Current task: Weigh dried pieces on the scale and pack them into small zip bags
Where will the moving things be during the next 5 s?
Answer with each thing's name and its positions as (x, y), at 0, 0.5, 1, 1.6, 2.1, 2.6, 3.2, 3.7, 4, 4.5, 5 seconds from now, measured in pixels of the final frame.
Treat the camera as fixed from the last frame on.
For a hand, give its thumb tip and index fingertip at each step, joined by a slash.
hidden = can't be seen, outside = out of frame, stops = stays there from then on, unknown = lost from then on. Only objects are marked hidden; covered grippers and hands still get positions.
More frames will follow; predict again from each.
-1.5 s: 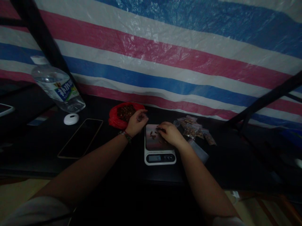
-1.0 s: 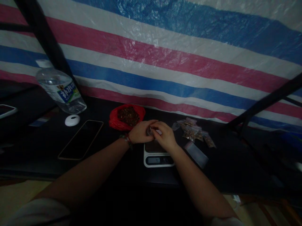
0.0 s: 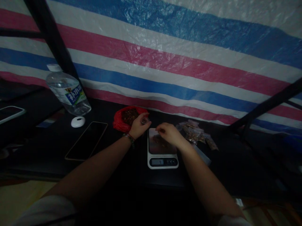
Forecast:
small clear zip bag: (144, 121) (145, 121) (153, 130) (154, 132) (151, 130) (151, 130) (154, 136) (153, 132) (155, 135) (160, 130) (162, 128)
small portion of dried brown pieces: (157, 138) (156, 141) (160, 133) (157, 133) hidden hidden hidden hidden hidden (159, 132) (161, 130)
left hand: (150, 122)/(150, 115) (150, 122)/(150, 115) (157, 135)/(159, 124) (158, 138)/(162, 124) (156, 134)/(159, 123) (157, 134)/(159, 123) (159, 140)/(164, 128) (158, 135)/(158, 129) (160, 139)/(159, 133) (161, 138)/(162, 124) (161, 135)/(162, 130)
right hand: (160, 130)/(156, 130) (158, 141)/(154, 141) (162, 135)/(158, 135) (163, 134)/(157, 134) (167, 147)/(164, 145) (168, 142)/(164, 144) (159, 135)/(155, 135) (162, 138)/(160, 138) (157, 137)/(154, 137) (173, 129)/(170, 129) (166, 127)/(166, 127)

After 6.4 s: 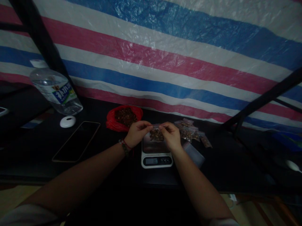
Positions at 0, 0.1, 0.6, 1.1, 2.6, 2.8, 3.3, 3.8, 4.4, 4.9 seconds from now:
left hand: (153, 128)/(152, 127) (152, 127)/(151, 127) (153, 129)/(153, 130) (154, 130)/(153, 131) (154, 133)/(156, 130) (153, 132)/(156, 131) (152, 134)/(155, 133) (153, 131)/(152, 133) (154, 129)/(155, 129) (153, 132)/(153, 134)
right hand: (160, 127)/(159, 128) (159, 127)/(159, 127) (158, 128)/(157, 129) (157, 130)/(153, 130) (155, 131)/(157, 127) (155, 131)/(156, 128) (155, 132)/(153, 130) (154, 130)/(156, 127) (155, 130)/(157, 129) (152, 137)/(153, 138)

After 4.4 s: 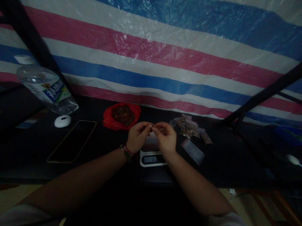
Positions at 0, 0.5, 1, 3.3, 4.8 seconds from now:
left hand: (152, 127)/(153, 126) (151, 130)/(151, 132) (151, 130)/(151, 130) (136, 114)/(135, 115) (138, 118)/(136, 117)
right hand: (153, 128)/(155, 126) (150, 135)/(151, 137) (151, 133)/(150, 134) (165, 123)/(166, 117) (165, 122)/(165, 116)

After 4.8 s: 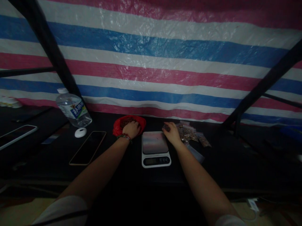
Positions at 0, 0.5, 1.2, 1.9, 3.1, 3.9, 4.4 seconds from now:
small clear measuring cup: (166, 128) (165, 128) (154, 126) (128, 126) stops
left hand: (140, 127)/(139, 126) (139, 123)/(137, 124) (123, 114)/(125, 119) (120, 114)/(122, 118) (123, 114)/(124, 116) unknown
right hand: (164, 129)/(163, 123) (163, 129)/(163, 120) (152, 129)/(152, 121) (127, 130)/(127, 127) (126, 129)/(128, 129) (124, 129)/(126, 129) (124, 126)/(124, 126)

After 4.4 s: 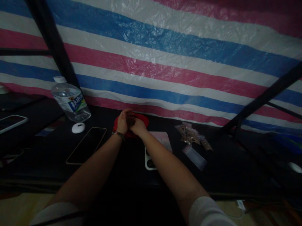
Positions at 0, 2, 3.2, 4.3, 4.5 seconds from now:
small clear measuring cup: (131, 122) (161, 135) (160, 137) stops
handful of dried brown pieces: (131, 120) (161, 133) (159, 136) stops
left hand: (125, 112)/(130, 111) (132, 126)/(133, 124) (146, 125)/(145, 125) (137, 129)/(135, 131) (139, 135)/(137, 136)
right hand: (127, 124)/(126, 124) (161, 139)/(160, 131) (169, 124)/(167, 124) stops

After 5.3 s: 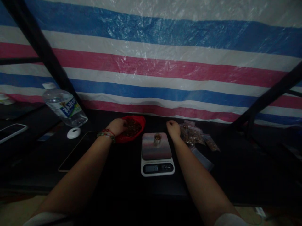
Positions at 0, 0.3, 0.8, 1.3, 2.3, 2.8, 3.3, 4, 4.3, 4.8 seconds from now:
left hand: (127, 128)/(127, 127) (131, 125)/(133, 124) (132, 128)/(134, 127) (132, 129)/(133, 128) (150, 129)/(153, 130) (160, 137)/(161, 139) (161, 138)/(163, 141) (132, 128)/(135, 126) (132, 129)/(135, 127) (135, 130)/(136, 127)
right hand: (168, 123)/(166, 123) (168, 123)/(166, 123) (168, 123)/(166, 123) (168, 123)/(166, 124) (168, 123)/(166, 123) (168, 123)/(166, 123) (168, 122)/(166, 123) (168, 123)/(166, 123) (180, 119)/(177, 123) (173, 122)/(174, 129)

